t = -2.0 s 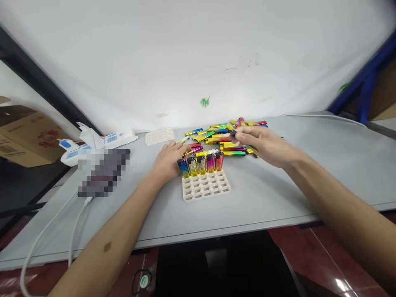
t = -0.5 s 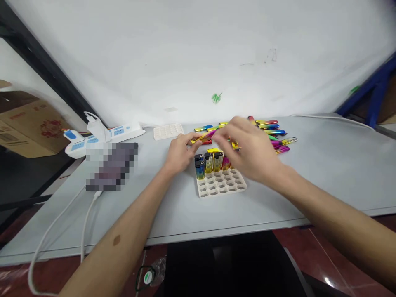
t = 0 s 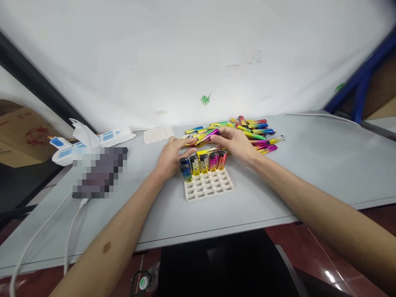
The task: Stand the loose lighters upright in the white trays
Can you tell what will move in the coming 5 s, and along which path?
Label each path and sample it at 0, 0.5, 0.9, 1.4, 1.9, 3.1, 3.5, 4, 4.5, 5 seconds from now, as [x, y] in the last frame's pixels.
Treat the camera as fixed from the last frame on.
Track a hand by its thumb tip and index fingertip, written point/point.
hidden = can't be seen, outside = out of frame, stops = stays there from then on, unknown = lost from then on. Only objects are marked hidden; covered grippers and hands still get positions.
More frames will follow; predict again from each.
magenta and gold lighter: [207, 137] [226, 134] [231, 139] [231, 140] [233, 120] [195, 169] stops
silver and gold lighter: hidden [206, 148] [206, 148] [206, 148] [206, 148] [191, 150] [198, 147] [199, 145] [215, 134] [218, 135]
left hand: [196, 149]/[197, 141] [194, 161]/[202, 155] [193, 163]/[198, 155] [196, 163]/[202, 156] [194, 154]/[193, 151] [201, 148]/[197, 143] [201, 151]/[197, 147] [204, 150]/[203, 146] [193, 155]/[199, 148] [185, 163]/[188, 157]
right hand: [210, 137]/[212, 138] [222, 125]/[224, 134] [228, 122]/[231, 141] [228, 123]/[230, 142] [228, 120]/[229, 130] [200, 165]/[201, 165] [214, 137]/[211, 141] [207, 157]/[204, 153] [214, 143]/[224, 137] [214, 142]/[219, 143]

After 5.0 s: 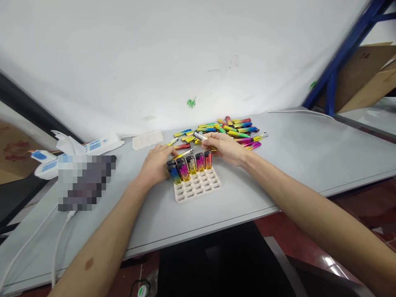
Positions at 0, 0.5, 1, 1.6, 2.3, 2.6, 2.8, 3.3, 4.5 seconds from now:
silver and gold lighter: [202, 137] [212, 136] [214, 138] [216, 139] [216, 132] [217, 135] [203, 160] [193, 170] [193, 169]
silver and gold lighter: [183, 154] [176, 152] [157, 144] [170, 145] [172, 145] [170, 148] [172, 150] [175, 148] [183, 145]
left hand: [175, 167]/[177, 160] [174, 148]/[171, 154] [159, 131]/[156, 139] [176, 151]/[167, 146] [173, 143]/[173, 147] [172, 141]/[172, 146] [178, 145]/[174, 141] [183, 153]/[182, 145] [187, 149]/[190, 147]
right hand: [200, 144]/[205, 144] [206, 126]/[209, 140] [209, 127]/[217, 145] [212, 125]/[219, 144] [214, 117]/[209, 136] [213, 129]/[213, 126] [200, 154]/[202, 141] [188, 176]/[189, 167] [196, 143]/[194, 145]

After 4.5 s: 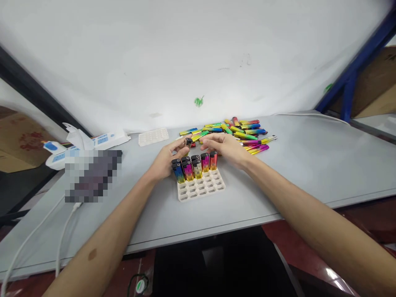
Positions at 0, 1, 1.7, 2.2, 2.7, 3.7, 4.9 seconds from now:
silver and gold lighter: [189, 144] [219, 142] [223, 140] [224, 142] [222, 140] [205, 163] [206, 166]
red and gold lighter: [189, 145] [189, 145] [178, 155] [176, 147] [177, 149] [173, 149] [186, 148]
left hand: [193, 148]/[195, 146] [182, 154]/[180, 151] [180, 159]/[180, 155] [179, 150]/[177, 146] [184, 150]/[181, 151] [179, 151]/[176, 154] [190, 153]/[191, 146]
right hand: [201, 143]/[199, 145] [214, 123]/[212, 144] [220, 127]/[222, 144] [220, 126]/[222, 144] [220, 124]/[214, 140] [198, 161]/[205, 153] [218, 122]/[205, 139]

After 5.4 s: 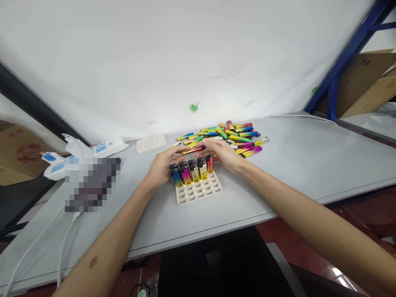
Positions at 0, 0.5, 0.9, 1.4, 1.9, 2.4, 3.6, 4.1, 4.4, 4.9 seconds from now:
red and gold lighter: [194, 149] [209, 138] [221, 144] [225, 141] [223, 144] [219, 146] [211, 168] stops
silver and gold lighter: [176, 145] [176, 145] [172, 157] [172, 157] [171, 154] [170, 152] [169, 154] [187, 156] [192, 156] [226, 140]
left hand: [187, 158]/[191, 151] [175, 159]/[174, 155] [174, 157]/[171, 157] [171, 159]/[174, 154] [171, 162]/[177, 153] [171, 155]/[177, 145] [173, 155]/[176, 145] [187, 163]/[191, 153] [188, 161]/[191, 155] [190, 161]/[195, 149]
right hand: [202, 138]/[196, 148] [210, 139]/[208, 139] [215, 127]/[210, 130] [222, 128]/[224, 143] [220, 129]/[222, 146] [214, 133]/[215, 143] [207, 155]/[220, 160] [199, 160]/[196, 153] [197, 158]/[197, 153] [223, 124]/[221, 133]

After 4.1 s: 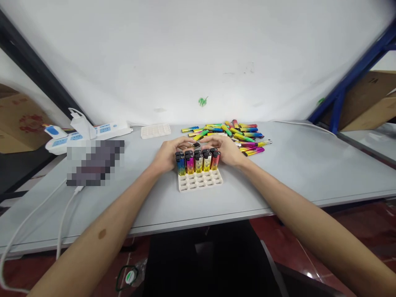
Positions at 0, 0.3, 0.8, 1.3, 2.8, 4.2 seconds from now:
silver and gold lighter: [194, 145] [199, 146] [232, 135] [226, 141] [220, 129] [180, 171]
green and gold lighter: [202, 134] [202, 134] [201, 134] [183, 148] [149, 134] [186, 139]
left hand: [191, 153]/[196, 145] [192, 152]/[195, 147] [193, 153]/[198, 141] [182, 145]/[178, 147] [152, 137]/[146, 135] [185, 144]/[188, 136]
right hand: [203, 151]/[201, 145] [202, 150]/[202, 145] [231, 119]/[227, 128] [222, 123]/[224, 144] [221, 124]/[218, 138] [185, 170]/[178, 161]

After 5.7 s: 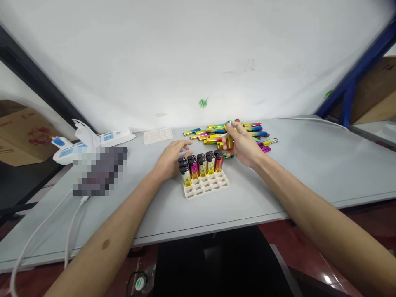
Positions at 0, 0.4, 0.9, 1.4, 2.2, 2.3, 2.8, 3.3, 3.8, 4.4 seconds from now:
green and gold lighter: [230, 137] [230, 142] [231, 140] [232, 137] [227, 154] [208, 168] [196, 173] stops
green and gold lighter: [229, 154] [229, 154] [229, 154] [229, 154] [229, 154] [229, 154] [229, 154] [229, 154] [227, 147] [231, 138]
left hand: [190, 151]/[193, 146] [189, 151]/[191, 148] [189, 151]/[191, 150] [189, 152]/[191, 152] [189, 163]/[196, 156] [190, 164]/[195, 156] [190, 165]/[195, 157] [187, 163]/[195, 156] [186, 160]/[192, 155] [187, 160]/[192, 155]
right hand: [224, 123]/[226, 128] [226, 121]/[227, 145] [229, 122]/[229, 144] [232, 123]/[228, 138] [219, 158]/[222, 148] [207, 172]/[207, 160] [197, 178]/[194, 173] [233, 132]/[234, 138] [226, 150]/[230, 147] [227, 134]/[228, 139]

